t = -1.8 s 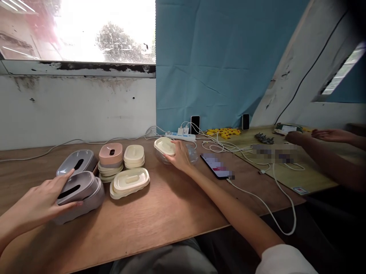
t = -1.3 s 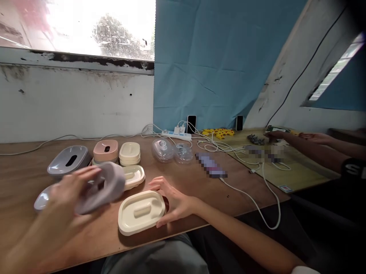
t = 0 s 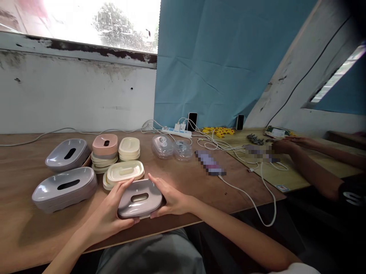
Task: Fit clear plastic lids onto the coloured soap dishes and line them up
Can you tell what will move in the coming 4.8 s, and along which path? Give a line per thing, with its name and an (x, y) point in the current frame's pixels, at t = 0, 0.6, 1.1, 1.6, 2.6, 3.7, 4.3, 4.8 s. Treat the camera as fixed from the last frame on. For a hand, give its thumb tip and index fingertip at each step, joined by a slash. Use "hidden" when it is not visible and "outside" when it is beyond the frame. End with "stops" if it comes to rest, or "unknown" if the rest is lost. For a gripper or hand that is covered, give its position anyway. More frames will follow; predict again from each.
cream soap dish base: (140, 199) (140, 218) (138, 204) (137, 204) (138, 212) (137, 208) (138, 207) hidden
grey slotted soap dish: (140, 199) (139, 196) (137, 204) (137, 203) (138, 209) (137, 207) (138, 206) (134, 209)
clear plastic lid: (163, 145) (163, 145) (163, 145) (163, 145) (163, 145) (163, 145) (161, 143) (134, 204)
left hand: (134, 212)/(136, 179) (135, 208)/(132, 178) (129, 222)/(133, 185) (130, 219)/(133, 186) (129, 227)/(132, 186) (128, 223)/(132, 188) (127, 224)/(124, 181) (126, 230)/(126, 186)
right hand: (151, 225)/(147, 173) (150, 218)/(146, 173) (154, 233)/(143, 181) (152, 228)/(143, 181) (154, 239)/(143, 186) (157, 159)/(161, 145) (161, 154)/(163, 141) (150, 226)/(131, 209)

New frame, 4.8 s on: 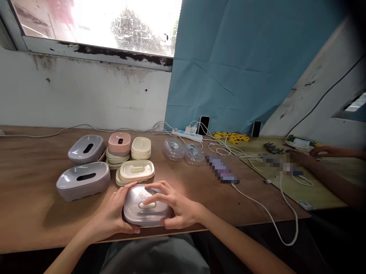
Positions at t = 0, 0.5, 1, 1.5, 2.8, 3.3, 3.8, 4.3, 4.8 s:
grey slotted soap dish: (146, 207) (146, 206) (144, 209) (156, 205) (201, 179) stops
clear plastic lid: (146, 202) (146, 203) (143, 205) (156, 201) (200, 174) stops
cream soap dish base: (137, 170) (137, 170) (137, 170) (137, 170) (145, 210) (144, 228) (143, 214) (143, 211) (143, 211)
grey slotted soap dish: (83, 177) (83, 177) (83, 177) (83, 177) (114, 182) (140, 209) stops
left hand: (137, 227)/(139, 184) (137, 225)/(137, 187) (138, 229)/(136, 189) (138, 218)/(140, 187) (101, 199)/(99, 192) (122, 230)/(124, 219) (128, 227)/(124, 198) (125, 226)/(124, 198) (129, 227)/(127, 197)
right hand: (161, 226)/(144, 207) (153, 226)/(142, 209) (148, 233)/(142, 212) (164, 221)/(156, 204) (162, 225)/(161, 216) (161, 237)/(163, 193) (164, 230)/(159, 201) (164, 223)/(160, 199) (170, 152)/(179, 143)

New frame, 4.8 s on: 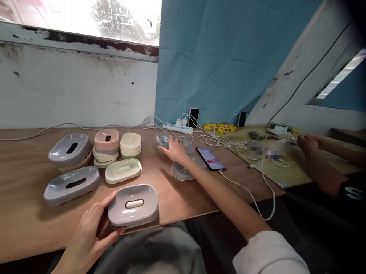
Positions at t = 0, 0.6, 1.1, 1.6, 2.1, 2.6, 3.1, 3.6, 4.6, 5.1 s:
grey slotted soap dish: (186, 170) (186, 170) (186, 170) (186, 170) (186, 170) (186, 170) (186, 170) (187, 171) (188, 176) (171, 131)
grey slotted soap dish: (133, 205) (134, 205) (132, 207) (136, 207) (151, 197) (192, 162) (192, 160) (187, 162) (189, 163) (175, 121)
clear plastic lid: (165, 141) (155, 142) (130, 203) (136, 203) (151, 193) (193, 158) (192, 156) (188, 158) (190, 160) (176, 117)
clear plastic lid: hidden (154, 145) (156, 178) stops
left hand: (120, 223)/(116, 194) (120, 223)/(115, 194) (121, 222)/(109, 190) (123, 224)/(116, 194) (123, 224)/(118, 196) (122, 221)/(121, 200) (123, 223)/(121, 203) stops
right hand: (160, 146)/(169, 136) (153, 154)/(159, 134) (145, 224)/(130, 205) (149, 223)/(135, 208) (164, 217)/(156, 193) (203, 171)/(197, 147) (205, 175)/(199, 146) (195, 179)/(195, 150) (195, 183)/(200, 153) (176, 135)/(186, 115)

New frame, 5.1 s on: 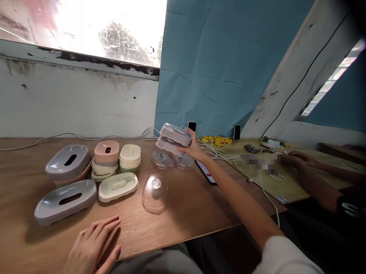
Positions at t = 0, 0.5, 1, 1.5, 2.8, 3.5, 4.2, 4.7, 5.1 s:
grey slotted soap dish: (172, 145) (154, 144) (153, 143) (154, 145) (158, 145) stops
grey slotted soap dish: (176, 135) (155, 138) (154, 138) (155, 139) stops
clear plastic lid: (176, 132) (155, 136) (154, 135) (155, 137) (158, 138) stops
cream soap dish base: (118, 186) (118, 186) (118, 186) (118, 186) (118, 186) (118, 186) (118, 186) (147, 220) (145, 223)
grey slotted soap dish: (66, 201) (66, 201) (66, 201) (66, 201) (67, 200) (101, 192) (124, 195) (147, 220) (146, 223)
clear plastic lid: (155, 193) (155, 193) (155, 193) (155, 193) (161, 192) (161, 190) (159, 184) (155, 191) (146, 218)
left hand: (119, 245)/(120, 225) (118, 244)/(120, 224) (115, 246)/(121, 228) (116, 245)/(120, 231) (60, 215)/(54, 193) (93, 213)/(93, 204) (118, 210)/(118, 200) (133, 241)/(133, 222) (134, 243)/(130, 205)
right hand: (176, 149)/(185, 130) (155, 145)/(161, 132) (158, 142)/(159, 139) (159, 141)/(160, 138) (169, 204)/(164, 187) (172, 200)/(161, 176) (167, 195)/(161, 174) (164, 215)/(167, 185) (162, 248)/(156, 205)

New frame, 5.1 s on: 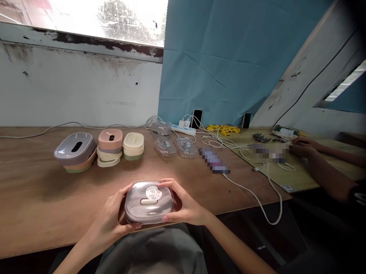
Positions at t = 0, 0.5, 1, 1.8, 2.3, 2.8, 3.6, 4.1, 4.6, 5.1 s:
cream soap dish base: (149, 204) (149, 203) (149, 204) (150, 195) (150, 195) hidden hidden hidden hidden hidden
grey slotted soap dish: (149, 204) (149, 203) (149, 204) (150, 195) (150, 195) (154, 178) (153, 153) (152, 150) (151, 146) (151, 146)
clear plastic lid: (149, 199) (149, 200) (149, 199) (150, 191) (151, 190) (155, 173) (154, 149) (152, 145) (151, 142) (151, 142)
cream soap dish base: (133, 140) (133, 140) (133, 140) (133, 140) (133, 140) (133, 140) (133, 140) (133, 140) (132, 139) (143, 181)
left hand: (138, 220)/(135, 187) (135, 213)/(133, 187) (136, 216)/(131, 192) (132, 206)/(129, 211) (132, 206)/(130, 210) (133, 207)/(132, 211) (132, 208)/(131, 213) (133, 207)/(132, 213) (133, 207)/(133, 212) (109, 153)/(113, 148)
right hand: (164, 224)/(158, 188) (163, 227)/(157, 189) (164, 222)/(160, 183) (161, 219)/(163, 196) (162, 216)/(161, 196) (161, 192)/(161, 179) (153, 161)/(153, 153) (140, 153)/(140, 137) (132, 151)/(133, 148) (158, 190)/(154, 192)

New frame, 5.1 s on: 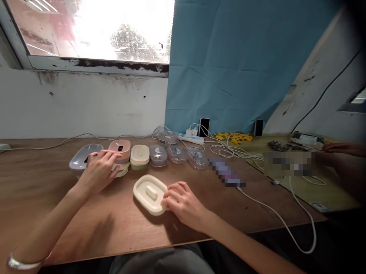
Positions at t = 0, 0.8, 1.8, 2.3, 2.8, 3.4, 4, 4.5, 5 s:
cream soap dish base: (152, 194) (158, 222) (148, 211) (147, 217) (147, 217) (147, 217) (148, 217) hidden hidden
pink slotted soap dish: (120, 148) (143, 195) (147, 212) (148, 217) stops
clear plastic lid: (177, 154) (177, 154) (177, 154) (176, 154) (182, 149) (178, 157) (188, 150) (145, 217) (145, 214)
left hand: (118, 165)/(122, 160) (145, 211)/(147, 204) (131, 222)/(140, 213) (146, 234)/(143, 231) (138, 230)/(143, 201) (139, 231)/(144, 209) (139, 232)/(145, 213) (139, 233)/(131, 189) (139, 234)/(139, 197)
right hand: (166, 205)/(163, 206) (165, 231)/(164, 199) (174, 186)/(173, 168) (179, 164)/(178, 159) (188, 151)/(187, 148) (173, 167)/(175, 163) (187, 154)/(194, 147) (163, 248)/(152, 209) (163, 241)/(151, 203)

